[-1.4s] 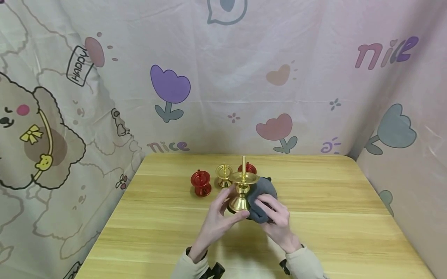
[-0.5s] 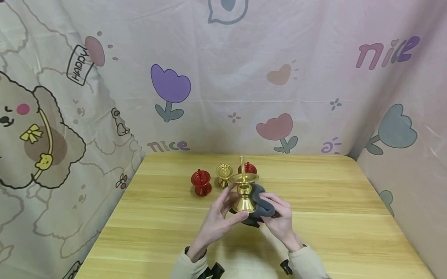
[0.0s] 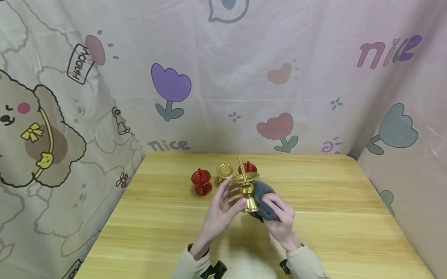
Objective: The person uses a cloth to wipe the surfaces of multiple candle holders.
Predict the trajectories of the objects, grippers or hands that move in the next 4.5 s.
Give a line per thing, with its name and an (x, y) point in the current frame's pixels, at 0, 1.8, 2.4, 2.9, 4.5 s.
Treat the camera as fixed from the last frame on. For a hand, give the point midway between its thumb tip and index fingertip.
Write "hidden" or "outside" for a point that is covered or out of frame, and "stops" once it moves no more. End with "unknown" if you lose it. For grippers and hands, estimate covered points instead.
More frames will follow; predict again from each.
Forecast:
gold candle holder: (247, 188) (268, 171) (277, 174) stops
gray cleaning cloth: (264, 201) (290, 221) (294, 223) (294, 223) (289, 220)
left hand: (235, 189) (265, 166) (274, 172) (274, 174) (245, 170)
right hand: (259, 204) (306, 211) (310, 215) (309, 214) (303, 213)

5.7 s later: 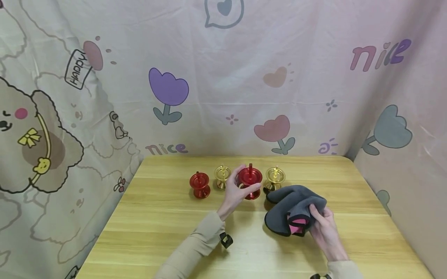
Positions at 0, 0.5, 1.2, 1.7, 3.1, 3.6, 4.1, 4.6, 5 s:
red candle holder: (250, 181) (258, 191) (250, 198) (250, 203) (246, 207) stops
gray cleaning cloth: hidden (284, 199) (270, 204) (267, 199) (263, 204) stops
left hand: (249, 175) (260, 189) (257, 198) (259, 203) (255, 209) stops

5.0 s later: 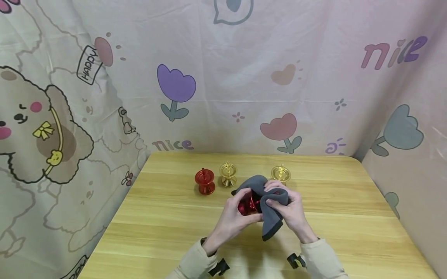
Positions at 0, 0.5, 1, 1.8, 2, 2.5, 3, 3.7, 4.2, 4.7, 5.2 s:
gray cleaning cloth: (269, 203) (266, 212) (258, 208) (266, 202) stops
left hand: (258, 206) (252, 200) (248, 195) (250, 207) (248, 207) (248, 206) (244, 205) (242, 206) stops
right hand: (261, 198) (258, 203) (257, 206) (265, 197) (263, 198) (264, 197) (263, 198) stops

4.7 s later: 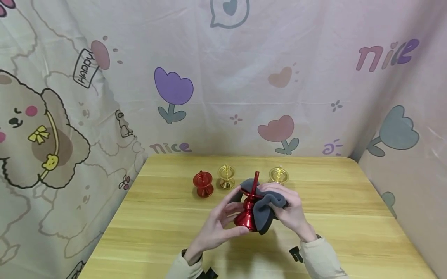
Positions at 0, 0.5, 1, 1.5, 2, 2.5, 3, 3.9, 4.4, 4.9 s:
red candle holder: (249, 205) (248, 204) (248, 204) (250, 205) (251, 206) (254, 210) (250, 206) (245, 199) stops
gray cleaning cloth: (265, 207) (263, 206) (261, 206) (263, 205) (265, 206) (270, 206) (265, 207) (264, 203) (269, 215) (267, 209)
left hand: (241, 209) (241, 210) (241, 209) (243, 212) (242, 212) (242, 213) (244, 211) (238, 202) (235, 198) (238, 199)

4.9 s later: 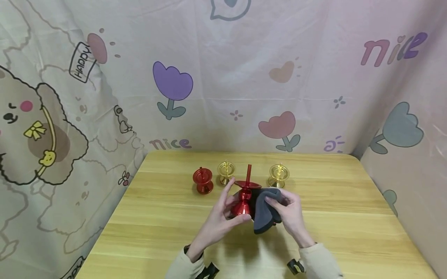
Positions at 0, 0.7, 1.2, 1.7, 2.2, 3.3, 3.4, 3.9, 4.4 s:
gray cleaning cloth: (267, 208) (258, 212) (263, 211) (263, 209) (259, 211) stops
right hand: (260, 198) (250, 202) (254, 201) stops

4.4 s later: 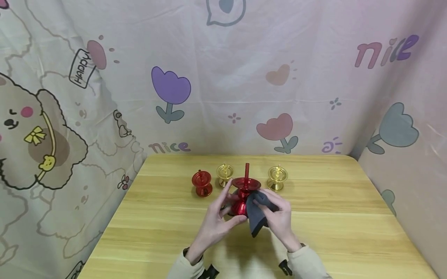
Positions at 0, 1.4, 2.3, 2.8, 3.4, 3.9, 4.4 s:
right hand: (252, 199) (251, 200) (249, 203) (248, 209) (251, 205) (249, 207) (251, 203)

